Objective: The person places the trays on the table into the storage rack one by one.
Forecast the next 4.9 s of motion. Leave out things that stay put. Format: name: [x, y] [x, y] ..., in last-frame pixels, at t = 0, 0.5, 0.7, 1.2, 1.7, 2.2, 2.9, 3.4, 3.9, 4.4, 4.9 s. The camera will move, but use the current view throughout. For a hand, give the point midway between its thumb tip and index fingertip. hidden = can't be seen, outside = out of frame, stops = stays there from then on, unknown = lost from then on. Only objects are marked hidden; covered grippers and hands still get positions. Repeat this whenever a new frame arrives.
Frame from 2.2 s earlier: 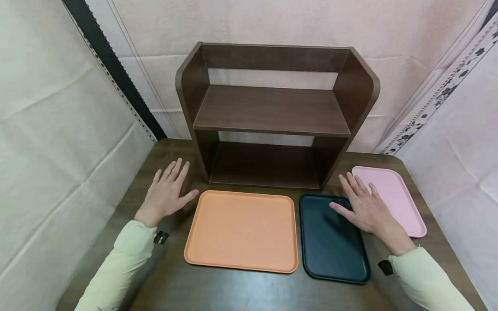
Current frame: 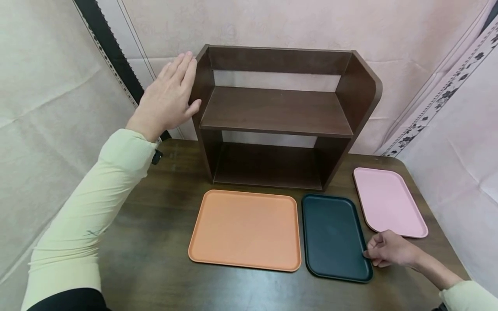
dark green tray: [335, 237] [338, 237] [338, 235] [338, 234] [334, 227] [314, 221] [276, 214] [253, 203] [246, 177] [245, 139] [245, 111]
right hand: [369, 255] [370, 252] [368, 251] [363, 245] [361, 238] [341, 234] [304, 222] [286, 207] [284, 183] [285, 151] [274, 120]

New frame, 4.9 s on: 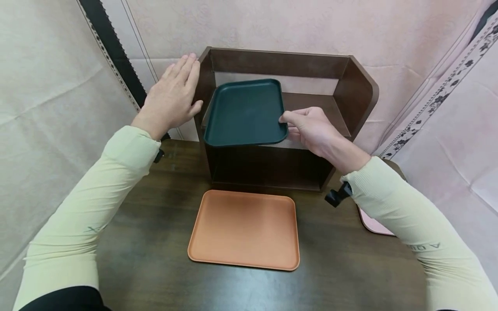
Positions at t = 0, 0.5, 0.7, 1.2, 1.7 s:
dark green tray: [247, 111] [240, 102] [237, 102] [236, 106] [236, 108]
right hand: [275, 121] [264, 107] [261, 107] [261, 110] [261, 116]

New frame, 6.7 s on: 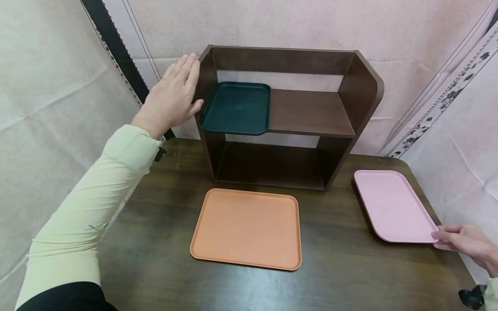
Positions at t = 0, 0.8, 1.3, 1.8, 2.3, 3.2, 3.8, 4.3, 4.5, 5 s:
pink tray: hidden [386, 220] [370, 226] [356, 232] [342, 229] [317, 214] [316, 204] [317, 177] [318, 161] [316, 129]

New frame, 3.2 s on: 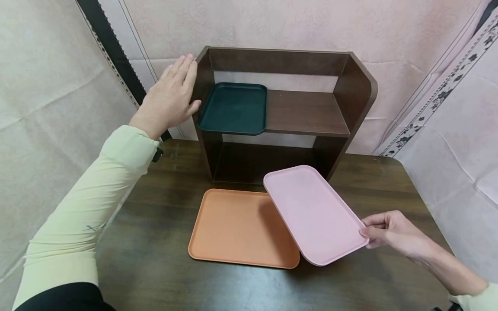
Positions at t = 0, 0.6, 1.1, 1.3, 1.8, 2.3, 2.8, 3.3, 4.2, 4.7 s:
pink tray: [314, 213] [313, 202] [313, 175] [314, 160] [313, 128] [311, 114] stops
right hand: [357, 232] [364, 222] [367, 199] [365, 184] [352, 153] [343, 137] [341, 134] [345, 131] [360, 123] [369, 82]

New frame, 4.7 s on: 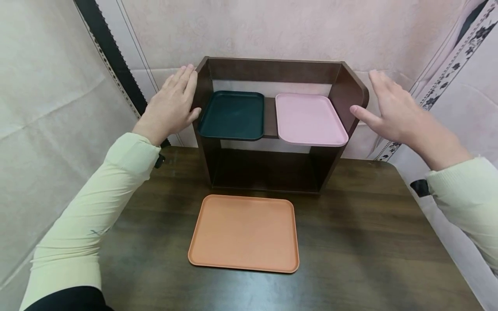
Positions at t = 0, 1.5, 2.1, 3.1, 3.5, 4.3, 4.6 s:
left hand: [197, 90] [179, 125] [176, 189] [190, 255] [189, 256] [195, 243] [197, 241]
right hand: [361, 89] [348, 87] [348, 86] unknown

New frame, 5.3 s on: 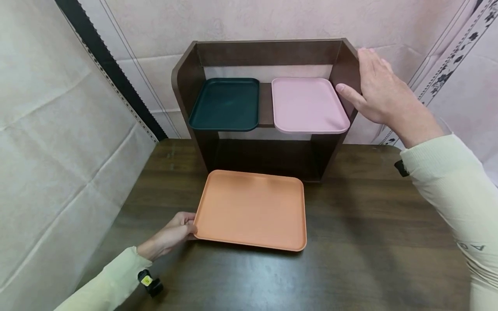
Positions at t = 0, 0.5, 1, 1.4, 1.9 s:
orange tray: [252, 209] [259, 194] [263, 185] [267, 174] [265, 167]
left hand: [202, 225] [211, 210] [219, 199] [225, 189] [227, 182]

